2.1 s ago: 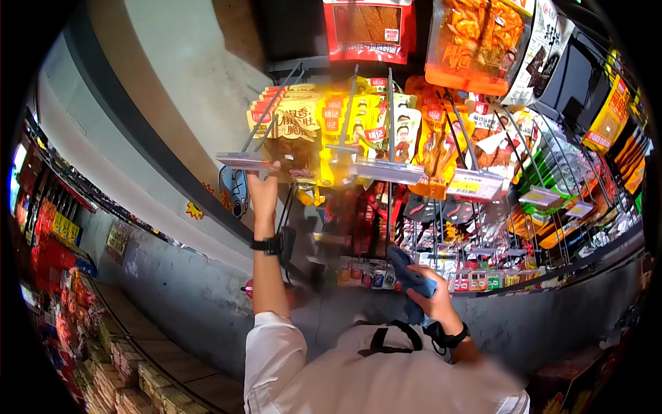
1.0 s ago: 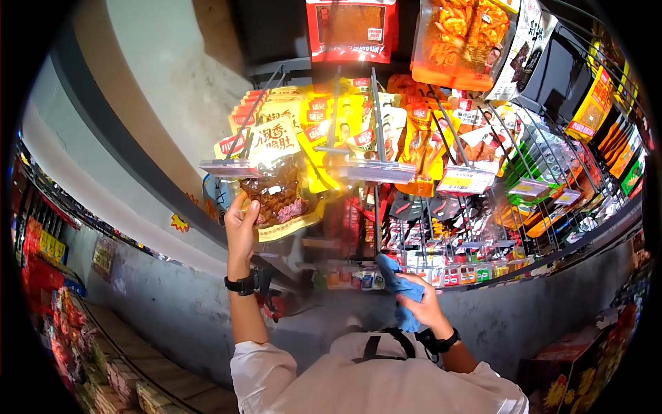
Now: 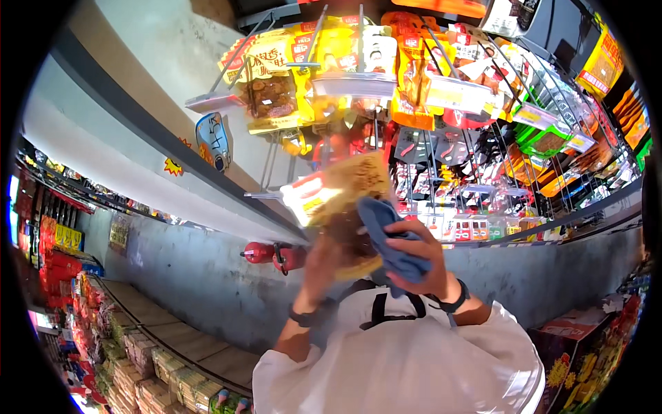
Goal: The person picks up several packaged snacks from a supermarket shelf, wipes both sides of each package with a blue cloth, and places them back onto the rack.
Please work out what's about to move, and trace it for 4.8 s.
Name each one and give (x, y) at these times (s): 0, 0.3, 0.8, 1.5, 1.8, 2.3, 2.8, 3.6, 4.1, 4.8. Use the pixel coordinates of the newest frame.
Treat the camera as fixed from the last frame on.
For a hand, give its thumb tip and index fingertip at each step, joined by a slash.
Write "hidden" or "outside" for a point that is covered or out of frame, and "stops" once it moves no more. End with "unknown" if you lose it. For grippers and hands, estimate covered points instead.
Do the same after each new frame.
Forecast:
blue cleaning cloth: (393, 238) (425, 220) (484, 254) (519, 246) (498, 260) (516, 231) (521, 219) (504, 246) (532, 243) (487, 267)
yellow and brown snack packet: (339, 214) (385, 216) (452, 231) (488, 234) (496, 218) (497, 219) (493, 214) (478, 225) (462, 227) (446, 241)
left hand: (335, 247)/(337, 228) (398, 270)/(399, 240) (450, 280)/(456, 256) (495, 279)/(482, 247) (485, 260)/(475, 231) (492, 263)/(480, 229) (493, 251)/(487, 231) (477, 266)/(469, 238) (458, 256)/(445, 229) (472, 267)/(459, 240)
right hand: (393, 269)/(390, 240) (413, 251)/(415, 230) (469, 283)/(478, 268) (503, 269)/(516, 249) (478, 290)/(490, 276) (508, 242)/(516, 223) (511, 236)/(520, 216) (495, 265)/(503, 251) (537, 237)/(538, 221) (480, 280)/(486, 266)

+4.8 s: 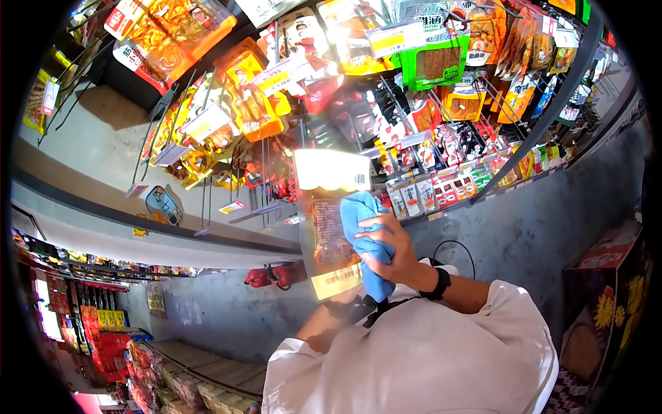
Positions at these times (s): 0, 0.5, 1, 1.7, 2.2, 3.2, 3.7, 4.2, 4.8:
blue cleaning cloth: (368, 238) (367, 222) (381, 204) (357, 245) (355, 238) (357, 228) (343, 244) (339, 237) (314, 229)
yellow and brown snack packet: (333, 224) (344, 236) (352, 243) (356, 239) (349, 228) (345, 206) (336, 204) (307, 210) (293, 209)
left hand: (363, 242)/(363, 217) (342, 259)/(359, 223) (324, 256)/(361, 227) (321, 254)/(352, 226) (334, 264)/(362, 230) (341, 236)/(360, 207) (303, 231)/(332, 209) (283, 234)/(308, 203) (267, 235)/(288, 207)
right hand: (368, 254)/(363, 238) (358, 223)/(359, 204) (370, 214)/(378, 195) (363, 270)/(353, 243) (353, 259)/(353, 234) (360, 243)/(359, 222) (346, 260)/(340, 235) (346, 247)/(340, 227) (320, 245)/(305, 228)

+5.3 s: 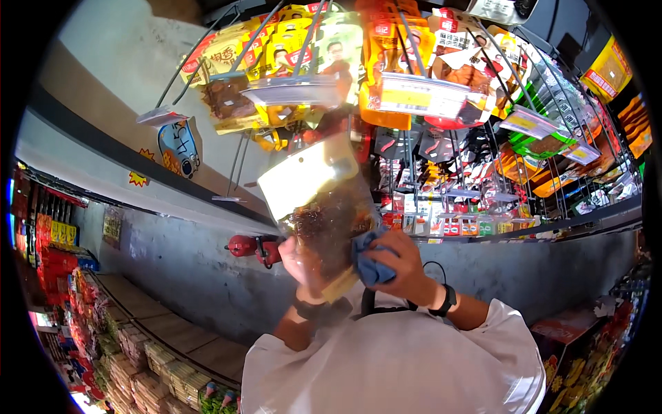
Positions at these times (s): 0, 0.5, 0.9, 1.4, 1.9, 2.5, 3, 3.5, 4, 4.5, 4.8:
blue cleaning cloth: (373, 257) (330, 251) (327, 249) (315, 260) (312, 258) (317, 251) (321, 265) (303, 229) (275, 175) (245, 151) (241, 137)
yellow and brown snack packet: (324, 217) (314, 221) (302, 212) (285, 222) (275, 232) (284, 219) (304, 209) (272, 200) (237, 164) (222, 145) (216, 139)
left hand: (287, 235)/(318, 200) (322, 253)/(324, 225) (296, 241)/(309, 214) (295, 255)/(303, 217) (281, 267)/(295, 223) (304, 248)/(310, 213) (306, 257)/(303, 210) (252, 167)/(235, 143) (214, 134)/(208, 135) (203, 116)/(193, 109) (198, 104)/(184, 108)
right hand: (372, 269)/(369, 248) (325, 266)/(321, 244) (321, 270)/(316, 248) (311, 276)/(304, 256) (308, 264)/(307, 246) (309, 256)/(312, 231) (306, 254)/(309, 221) (289, 222)/(276, 202) (261, 168)/(260, 157) (228, 143)/(227, 126) (226, 131)/(227, 115)

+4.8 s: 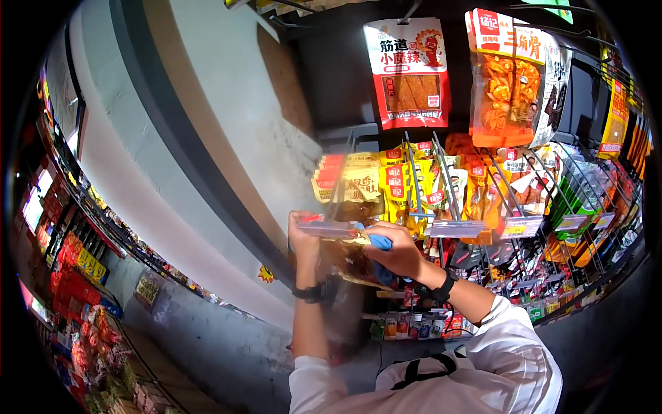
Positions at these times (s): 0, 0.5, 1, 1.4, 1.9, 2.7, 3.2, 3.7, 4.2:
blue cleaning cloth: (380, 254) (387, 257) (385, 257) (386, 256) (379, 228) (393, 300) (408, 297) (418, 358) (489, 354)
yellow and brown snack packet: (346, 252) (350, 249) (347, 248) (346, 247) (350, 216) (353, 202) stops
left hand: (323, 216)/(309, 217) (326, 217)/(311, 211) (325, 218)/(309, 212) (324, 217)/(313, 209) (330, 189)/(316, 191) (387, 302)/(385, 288) (387, 315)/(384, 301) (409, 356)/(408, 346) (449, 293)/(443, 284)
right hand: (368, 248)/(366, 233) (376, 247)/(375, 238) (372, 248)/(371, 234) (374, 246)/(372, 233) (372, 226)/(376, 213) (393, 301)/(390, 286) (395, 314)/(390, 300) (416, 355)/(415, 344) (489, 348)/(492, 340)

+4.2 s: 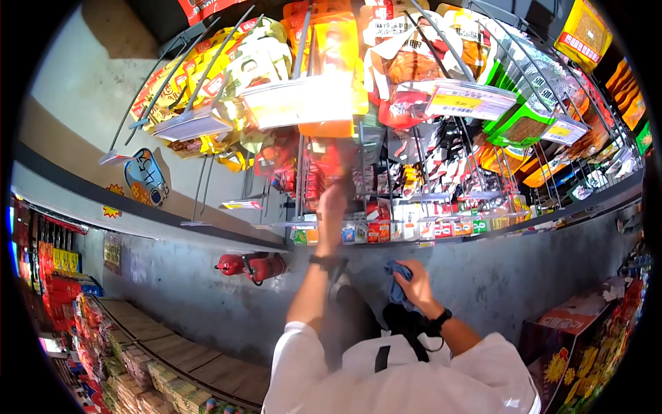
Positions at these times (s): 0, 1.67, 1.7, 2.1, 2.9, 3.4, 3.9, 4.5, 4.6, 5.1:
blue cleaning cloth: (398, 279) (440, 287) (441, 288) (430, 305) (425, 315) (432, 312) (435, 308) (449, 295) (455, 296) (440, 316)
green and silver snack packet: hidden (388, 271) (391, 276) (400, 277) (408, 279) (411, 285) (413, 293) (404, 300) (405, 291) (412, 280)
left hand: (342, 198)/(336, 187) (374, 279)/(381, 270) (380, 284)/(387, 273) (401, 298)/(413, 283) (389, 300)/(415, 286) (394, 301)/(422, 284) (393, 305)/(423, 285) (369, 308)/(398, 296) (386, 298)/(399, 289) (403, 299)/(424, 284)
right hand: (397, 272)/(401, 262) (443, 287)/(449, 270) (445, 288)/(452, 271) (423, 323)/(434, 295) (417, 339)/(422, 313) (429, 320)/(432, 307) (433, 316)/(437, 301) (450, 286)/(448, 273) (458, 285)/(452, 270) (433, 327)/(440, 309)

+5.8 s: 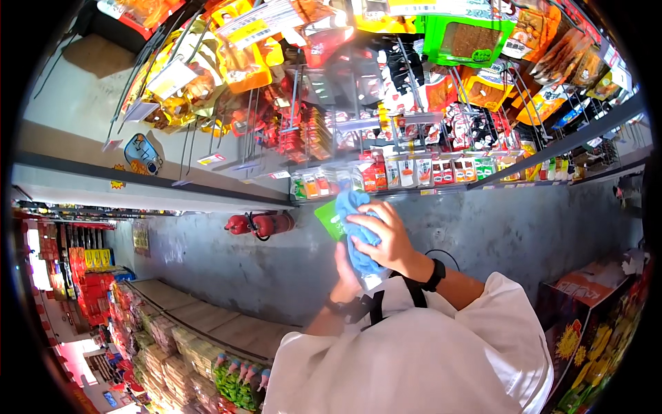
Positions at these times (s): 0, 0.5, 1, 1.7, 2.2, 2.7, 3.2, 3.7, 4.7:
blue cleaning cloth: (360, 230) (323, 236) (272, 219) (245, 225) (251, 222) (277, 197) (251, 233) (281, 229) (308, 224)
green and silver snack packet: (343, 230) (308, 214) (248, 198) (234, 191) (239, 198) (236, 203) (266, 196) (267, 192) (298, 207)
left hand: (336, 239)/(358, 218) (292, 233)/(326, 209) (228, 220)/(239, 189) (232, 215)/(245, 199) (246, 218)/(257, 207) (247, 224)/(248, 211) (284, 239)/(280, 222) (278, 219)/(279, 203) (307, 234)/(300, 201)
right hand: (358, 236)/(355, 218) (323, 246)/(314, 235) (279, 238)/(263, 225) (243, 249)/(235, 241) (249, 251)/(248, 237) (278, 201)/(271, 179) (257, 243)/(239, 237) (286, 242)/(272, 228) (300, 224)/(301, 198)

